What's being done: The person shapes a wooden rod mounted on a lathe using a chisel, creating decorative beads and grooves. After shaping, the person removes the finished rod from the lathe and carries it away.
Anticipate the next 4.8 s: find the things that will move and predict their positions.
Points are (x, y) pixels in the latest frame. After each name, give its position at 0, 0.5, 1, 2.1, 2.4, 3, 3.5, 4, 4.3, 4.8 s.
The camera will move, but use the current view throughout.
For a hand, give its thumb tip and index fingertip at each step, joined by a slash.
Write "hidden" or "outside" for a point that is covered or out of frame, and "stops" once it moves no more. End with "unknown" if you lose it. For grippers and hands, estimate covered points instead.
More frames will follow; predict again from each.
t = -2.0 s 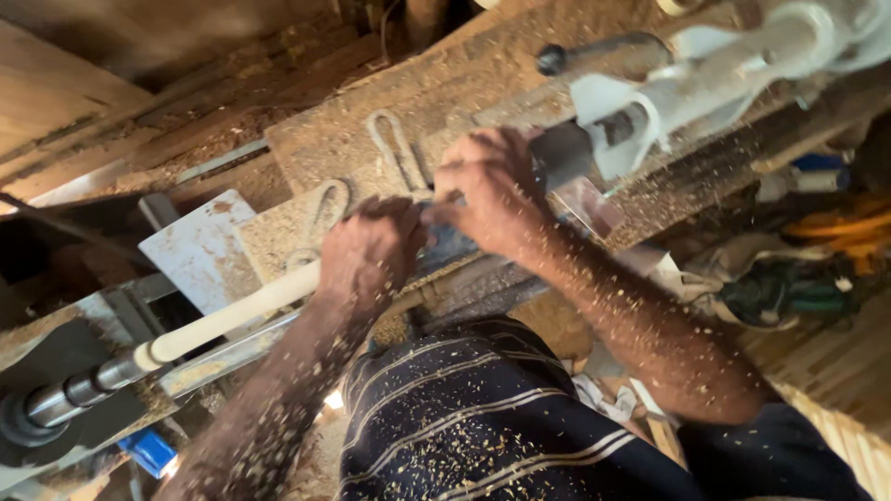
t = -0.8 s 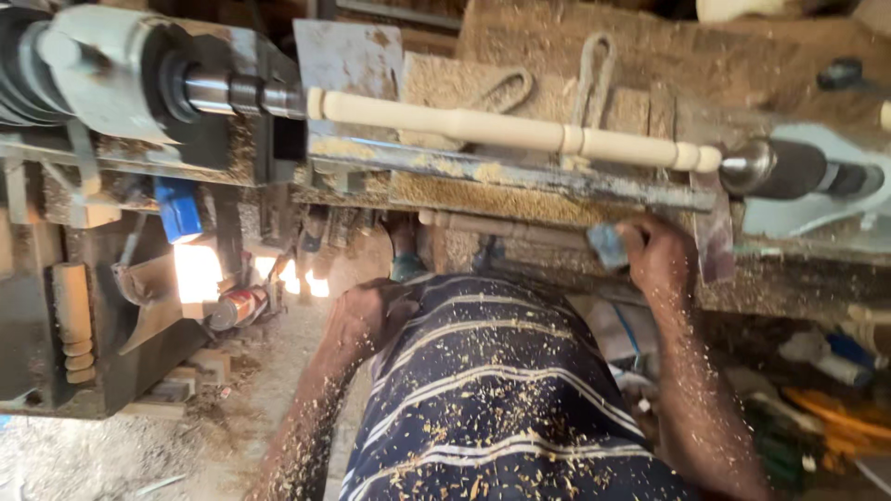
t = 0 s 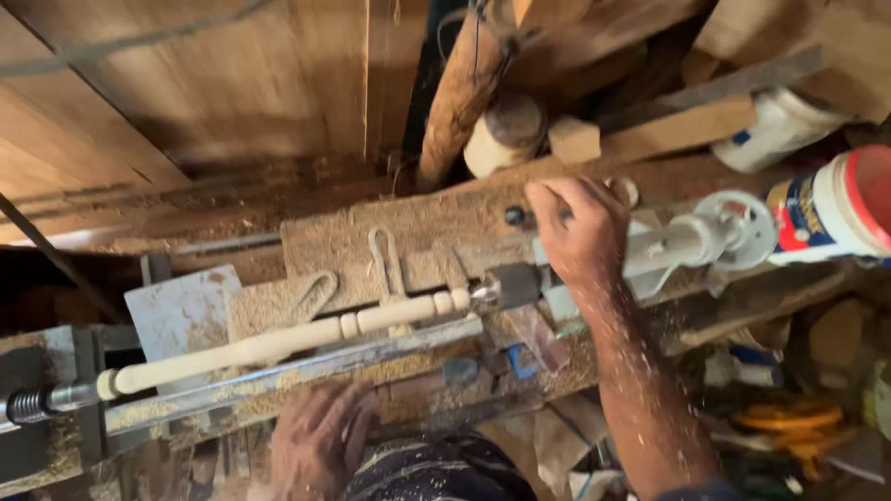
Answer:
pale turned wooden rod: (290, 340) (306, 334) (313, 330) (348, 320) (335, 323) (335, 329) (322, 333) (250, 300) outside outside
left hand: (368, 407)/(363, 381) (380, 329)/(343, 311) (388, 320)/(348, 314) (401, 320)/(356, 312) (401, 322)/(352, 310) (229, 399)/(178, 394) (342, 328)/(305, 326) (197, 331)/(209, 346) outside outside
right hand: (541, 177)/(548, 178) (515, 57)/(531, 55) unknown

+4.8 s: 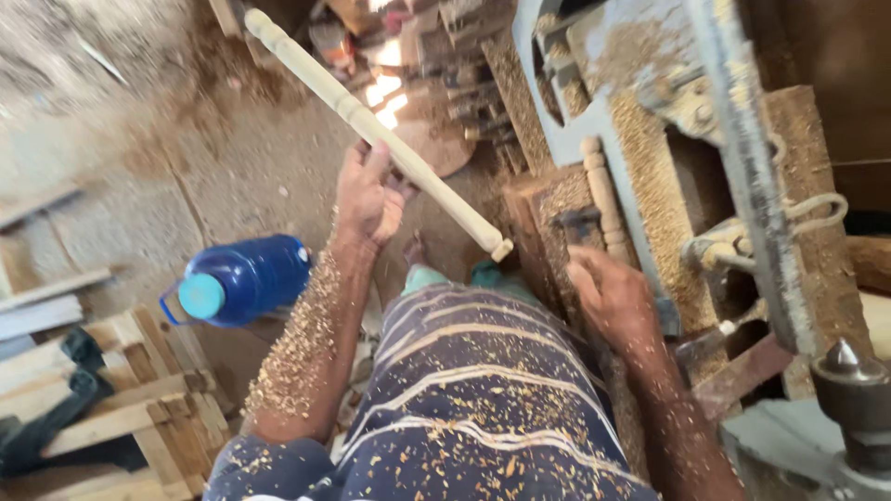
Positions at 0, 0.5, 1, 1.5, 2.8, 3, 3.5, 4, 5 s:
pale turned wooden rod: (379, 136) (276, 139) (239, 166) (287, 167) (154, 240) (117, 243) (33, 251) outside outside
darker turned wooden rod: (613, 230) (613, 230) (613, 230) (613, 230) (196, 187) (141, 203) (60, 182) outside outside
left hand: (383, 143)/(387, 131) (308, 177)/(306, 160) (268, 203)/(301, 198) (341, 202)/(315, 174) (180, 248)/(204, 232) (145, 246)/(166, 228) (79, 254)/(95, 234) (35, 171)/(57, 181) outside
right hand: (572, 269)/(576, 250) (483, 250)/(506, 232) (618, 253)/(638, 253) (619, 192)/(639, 191) (277, 231)/(267, 235) (215, 241)/(206, 233) (138, 232)/(142, 219) (35, 137)/(73, 129) outside

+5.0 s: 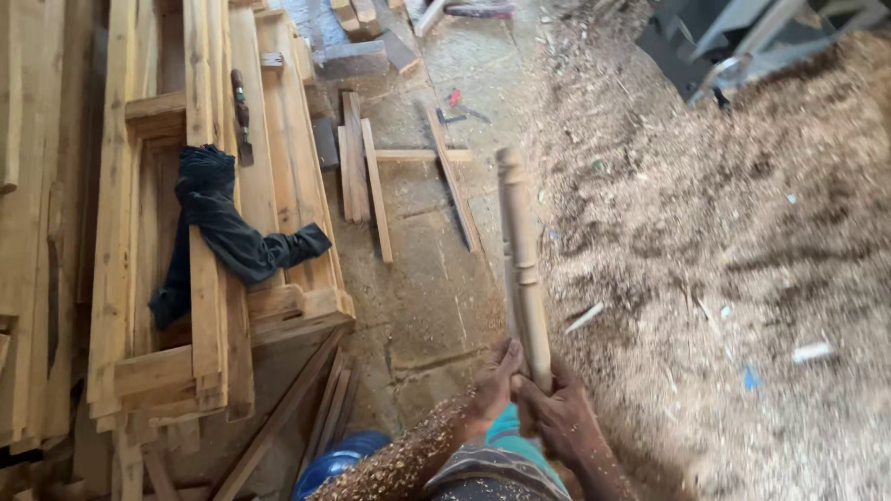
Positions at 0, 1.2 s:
pale turned wooden rod: (508, 285) (441, 31)
darker turned wooden rod: (528, 278) (443, 46)
left hand: (511, 337)/(528, 337) outside
right hand: (516, 375)/(520, 354) (507, 86)/(504, 76)

